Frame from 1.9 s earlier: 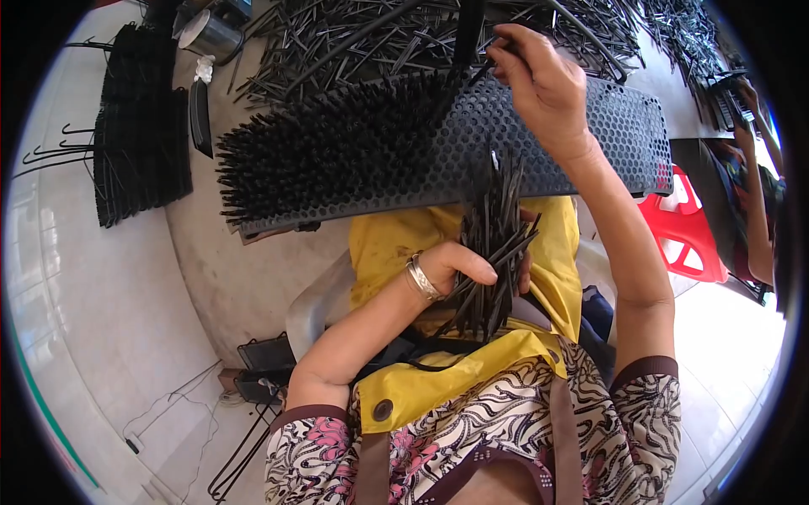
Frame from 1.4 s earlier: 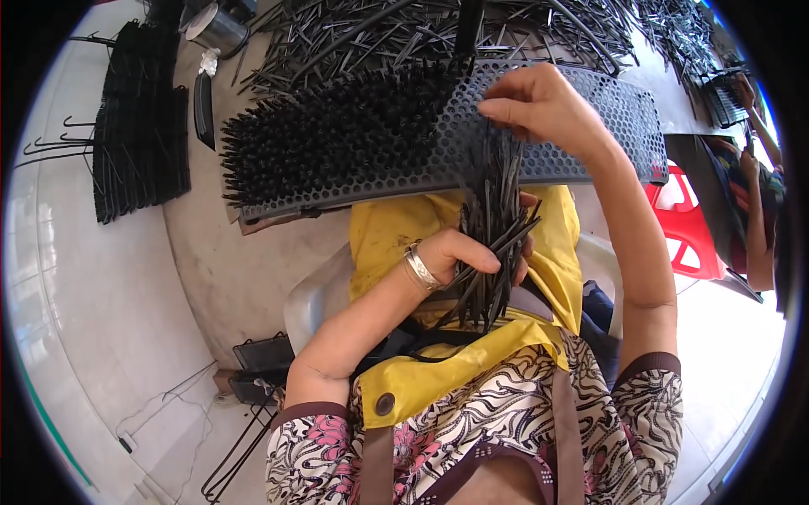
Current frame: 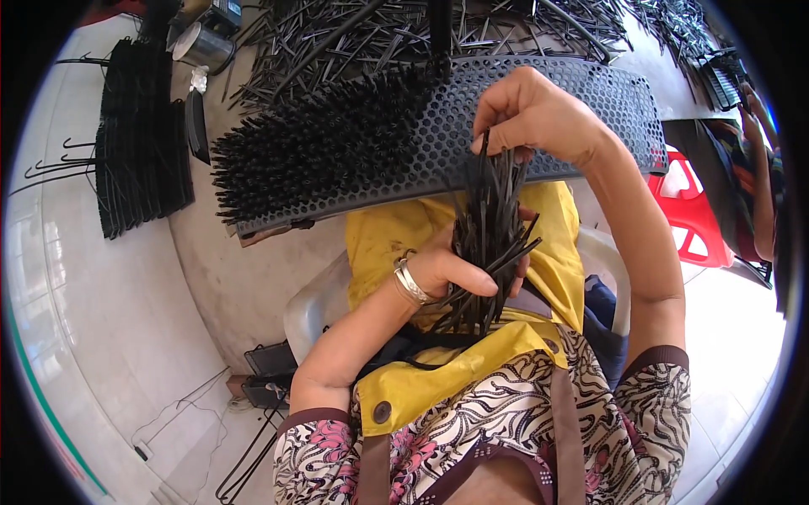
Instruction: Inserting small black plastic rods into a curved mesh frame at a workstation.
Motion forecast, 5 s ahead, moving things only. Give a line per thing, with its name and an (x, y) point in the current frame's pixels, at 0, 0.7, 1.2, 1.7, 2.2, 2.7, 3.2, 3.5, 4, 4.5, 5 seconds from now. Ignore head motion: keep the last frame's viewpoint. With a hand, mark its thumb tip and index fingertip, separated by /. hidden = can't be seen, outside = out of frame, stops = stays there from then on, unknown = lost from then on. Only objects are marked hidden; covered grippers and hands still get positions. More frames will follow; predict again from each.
black plastic rod: (482, 162) (480, 49) hidden hidden hidden hidden hidden hidden hidden hidden hidden
black plastic rod: hidden hidden (471, 167) (474, 61) (464, 69) (464, 69) hidden hidden hidden hidden hidden
black plastic rod: hidden hidden hidden hidden hidden (511, 191) (472, 61) (455, 64) hidden hidden hidden
left hand: (485, 292)/(526, 215) (477, 272)/(511, 202) (490, 275)/(515, 205) (484, 273)/(512, 205) (485, 280)/(512, 204) (491, 279)/(506, 212) (485, 277)/(505, 205) (484, 278)/(504, 205) (488, 284)/(509, 207) (491, 283)/(512, 209) (486, 276)/(507, 204)
right hand: (481, 145)/(480, 140) (504, 11)/(512, 4) (477, 135)/(474, 124) (489, 38)/(492, 23) (488, 89)/(493, 65) (514, 140)/(514, 148) (503, 24)/(505, 20) (464, 24)/(471, 26) (450, 62)/(461, 60) (482, 144)/(487, 132) (535, 51)/(529, 50)

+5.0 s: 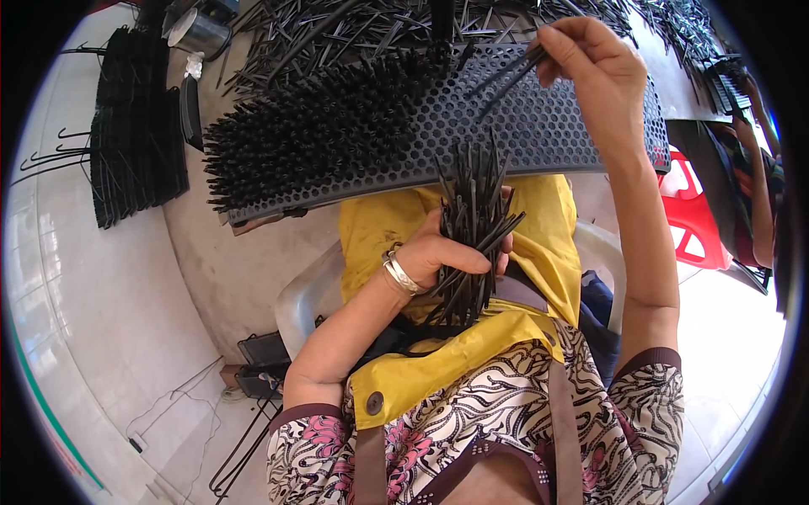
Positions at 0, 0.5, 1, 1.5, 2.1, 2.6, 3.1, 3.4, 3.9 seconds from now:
pair of black plastic rods: (504, 81) (485, 60) (487, 55) (471, 58) (468, 63) hidden hidden hidden hidden
black plastic rod: hidden hidden hidden hidden hidden hidden (497, 95) (467, 53) hidden
right hand: (538, 40)/(532, 39) (522, 49)/(516, 37) (529, 41)/(524, 31) (482, 39)/(497, 34) (455, 39)/(484, 31) (465, 50)/(474, 34) (514, 53)/(516, 44) (484, 29)/(498, 18) (441, 77)/(437, 59)

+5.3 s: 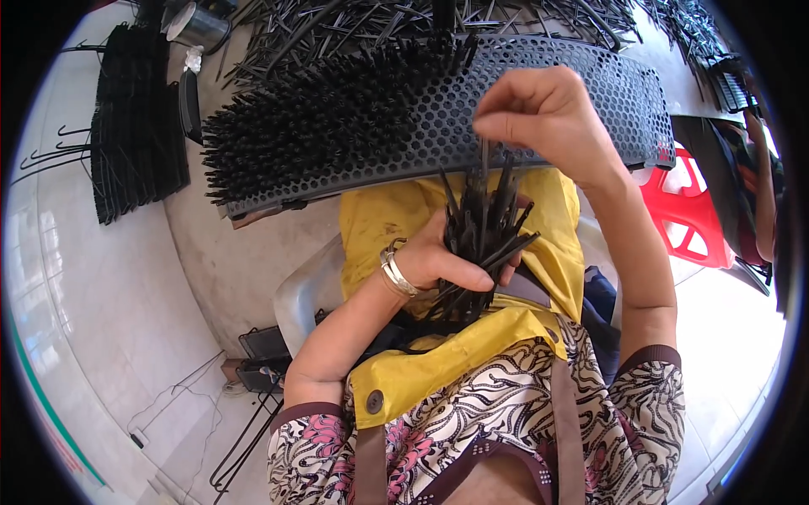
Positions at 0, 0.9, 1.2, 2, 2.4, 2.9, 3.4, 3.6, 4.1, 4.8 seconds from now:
black plastic rod: (485, 164) (446, 53) hidden hidden hidden hidden hidden hidden hidden hidden
small bunch of black plastic rods: hidden hidden hidden (509, 161) (543, 98) (547, 52) (529, 35) (524, 34) (523, 34) (505, 43)
left hand: (487, 286)/(519, 204) (480, 270)/(509, 193) (484, 271)/(506, 220) (481, 271)/(513, 201) (473, 268)/(506, 195) (469, 265)/(504, 194) stops
right hand: (486, 122)/(483, 113) (454, 63)/(454, 44) (488, 160)/(492, 145) (515, 140)/(510, 138) (572, 59)/(558, 60) (579, 32)/(575, 26) (554, 18)/(562, 13) (548, 19)/(555, 16) (544, 19)/(551, 18) (518, 32)/(527, 23)

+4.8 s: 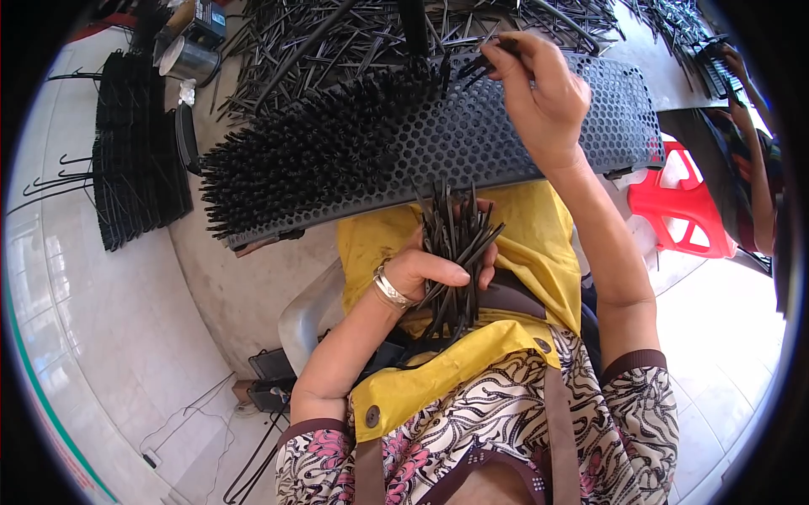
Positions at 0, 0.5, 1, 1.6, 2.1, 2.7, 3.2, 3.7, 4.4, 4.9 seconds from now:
small bunch of black plastic rods: (482, 63) (483, 64) (484, 65) (461, 66) (449, 73) (460, 71) (460, 71) (460, 71) hidden hidden
black plastic rod: hidden hidden hidden hidden hidden hidden hidden (499, 61) (447, 71) hidden
left hand: (457, 283)/(489, 208) (457, 282)/(489, 210) (456, 282)/(488, 209) (454, 282)/(483, 202) (452, 284)/(486, 208) (456, 288)/(488, 209) (453, 293)/(489, 234) (457, 293)/(492, 233) (452, 285)/(490, 229) (458, 282)/(490, 221)
right hand: (494, 50)/(503, 40) (511, 52)/(511, 39) (503, 52)/(503, 38) (470, 43)/(478, 48) (473, 68)/(465, 55) (477, 58)/(489, 47) (503, 199)/(505, 188) (521, 38)/(542, 29) (447, 53)/(464, 52) (493, 241)/(492, 229)

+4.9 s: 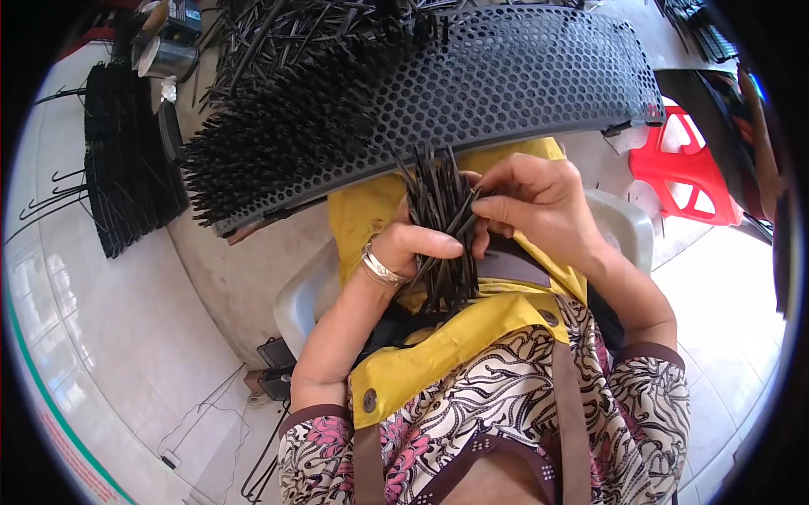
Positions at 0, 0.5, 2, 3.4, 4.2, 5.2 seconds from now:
black plastic rod: (460, 217) (493, 39) hidden hidden hidden hidden
left hand: (449, 252)/(481, 185) (448, 258)/(481, 193) (451, 259)/(481, 198) (455, 264)/(485, 201) (452, 261)/(485, 202) (464, 272)/(497, 217)
right hand: (483, 204)/(482, 192) (537, 6)/outside (545, 69)/(540, 56) outside (445, 51)/(440, 26) (459, 170)/(458, 168)

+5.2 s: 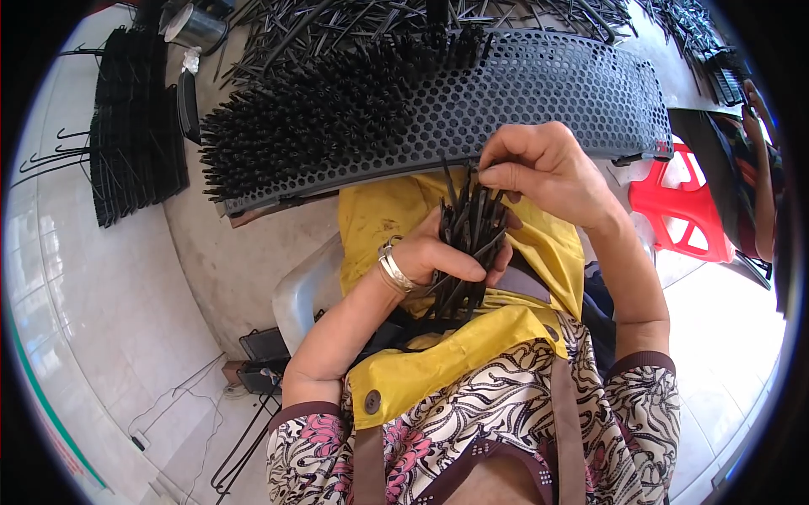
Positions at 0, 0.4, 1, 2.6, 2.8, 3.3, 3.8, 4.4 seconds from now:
few black plastic rods: (482, 196) (499, 148) (503, 43) (459, 54) hidden hidden hidden hidden
black plastic rod: hidden hidden hidden hidden hidden (513, 84) (482, 49) hidden
right hand: (487, 177)/(485, 175) (515, 116)/(511, 122) (541, 28)/(536, 22) (464, 80)/(453, 47) (471, 146)/(462, 112) (538, 58)/(533, 45) (501, 23)/(503, 9) (471, 179)/(469, 161)

